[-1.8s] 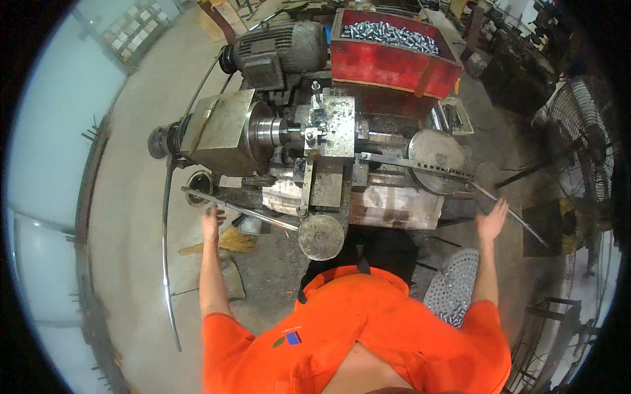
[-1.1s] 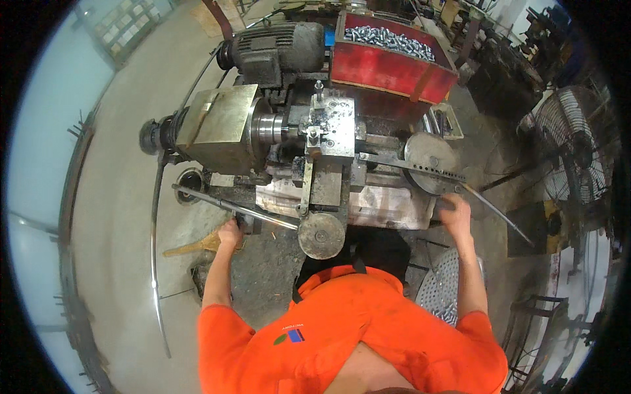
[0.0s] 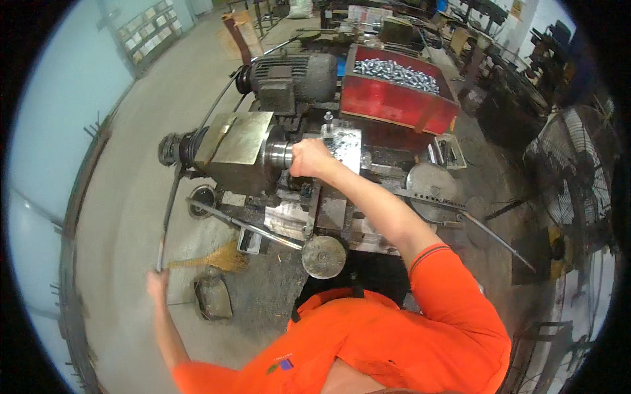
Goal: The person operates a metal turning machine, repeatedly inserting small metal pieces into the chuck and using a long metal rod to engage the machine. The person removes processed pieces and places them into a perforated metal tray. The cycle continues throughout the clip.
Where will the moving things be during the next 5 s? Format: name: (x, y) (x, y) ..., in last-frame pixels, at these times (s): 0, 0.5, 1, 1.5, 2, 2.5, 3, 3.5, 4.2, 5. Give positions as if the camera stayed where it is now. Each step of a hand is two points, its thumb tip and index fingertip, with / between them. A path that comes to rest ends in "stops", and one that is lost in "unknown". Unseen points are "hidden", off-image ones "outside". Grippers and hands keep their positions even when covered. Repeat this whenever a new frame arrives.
long metal lever rod: (164, 239) (160, 242) (183, 245) (190, 247) (190, 247) (190, 247) (190, 247) (185, 250) (155, 229) (164, 250)
small metal piece: (297, 156) (308, 153) (339, 124) (464, 182) (445, 333) hidden hidden hidden hidden hidden
small metal piece: hidden hidden hidden hidden hidden (457, 306) (320, 145) (304, 143) (321, 155) (304, 156)
left hand: (165, 270)/(160, 274) (163, 267)/(158, 271) (193, 283)/(187, 285) (266, 217)/(262, 212) (260, 210)/(255, 211) (270, 215)/(267, 214) (181, 247)/(177, 244) (197, 289)/(185, 284) (156, 254)/(151, 251) (218, 224)/(214, 225)
right hand: (300, 167)/(303, 160) (306, 168)/(309, 161) (339, 137)/(345, 131) (467, 197)/(466, 185) (446, 333)/(449, 333) (449, 307)/(449, 305) (331, 173)/(326, 160) (299, 155)/(304, 149) (315, 169)/(312, 160) (494, 245)/(499, 238)

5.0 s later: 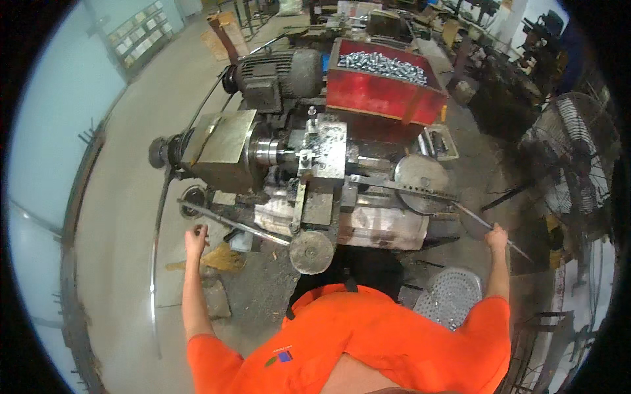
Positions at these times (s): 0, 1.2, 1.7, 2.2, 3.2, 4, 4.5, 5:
long metal lever rod: (155, 256) (155, 256) (155, 256) (155, 256) (156, 249) (169, 227) (160, 250) (175, 253)
small metal piece: (288, 155) (288, 155) (288, 155) (288, 155) (293, 151) (459, 152) (437, 329) hidden
left hand: (208, 226)/(205, 227) (218, 204)/(222, 214) (245, 238)/(236, 242) (240, 246)/(230, 246) (162, 266)/(159, 276) (172, 237)/(173, 237) (165, 234)/(167, 234) (180, 242)/(180, 245)
right hand: (489, 235)/(494, 228) (491, 228)/(504, 218) (430, 265)/(433, 254) (395, 184)/(392, 169) (291, 166)/(293, 159) (459, 166)/(460, 146) (436, 330)/(438, 330) (449, 307)/(448, 307)

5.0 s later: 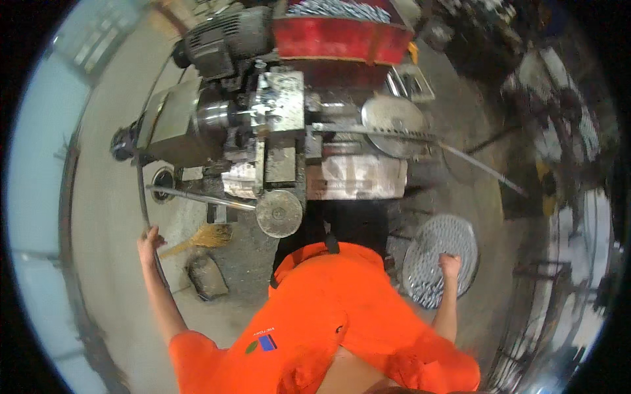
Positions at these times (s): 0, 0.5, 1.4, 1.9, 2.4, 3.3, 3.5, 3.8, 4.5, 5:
long metal lever rod: (150, 238) (148, 240) (120, 245) (128, 241) stops
steel feed lever with large disc: (475, 163) (475, 163) (475, 163) (475, 163) (474, 164) (425, 198) (452, 180) (476, 164) (469, 161) (469, 161)
small metal piece: (449, 256) (249, 106) (251, 105) (245, 112) stops
left hand: (155, 226)/(156, 228) (170, 249)/(156, 245) (128, 268)/(125, 266) (214, 215)/(207, 213) (196, 205)/(191, 202) (176, 187)/(182, 195) (180, 184)/(187, 193) (189, 202)/(191, 206) (220, 216)/(211, 215) (150, 234)/(142, 227)
right hand: (442, 259)/(441, 259) (271, 124)/(267, 114) (249, 111)/(256, 106) (374, 136)/(370, 122) (477, 175)/(483, 166) (426, 236)/(430, 231) (464, 203)/(473, 196) (452, 164)/(455, 144) (271, 255)/(233, 214) (276, 169)/(254, 144)

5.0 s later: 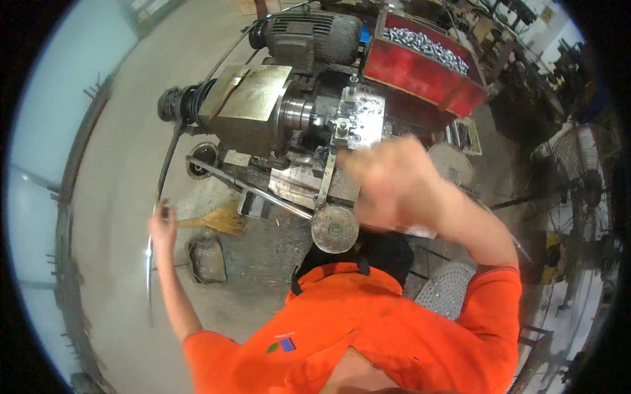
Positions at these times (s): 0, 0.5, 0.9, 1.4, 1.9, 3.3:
long metal lever rod: (156, 212) (149, 208) (144, 212) (179, 211) hidden (179, 216)
small metal piece: (319, 119) (324, 118) (318, 116) (326, 114) (496, 122) hidden
left hand: (175, 210)/(168, 200) (149, 240)/(146, 242) (144, 239)/(143, 240) (193, 262)/(182, 262) (253, 185)/(250, 168) (230, 179)/(227, 173)
right hand: (369, 196)/(354, 165) (330, 126)/(328, 119) (318, 130)/(322, 124) (336, 119)/(342, 112) (489, 141)/(490, 118) (396, 170)/(388, 155)

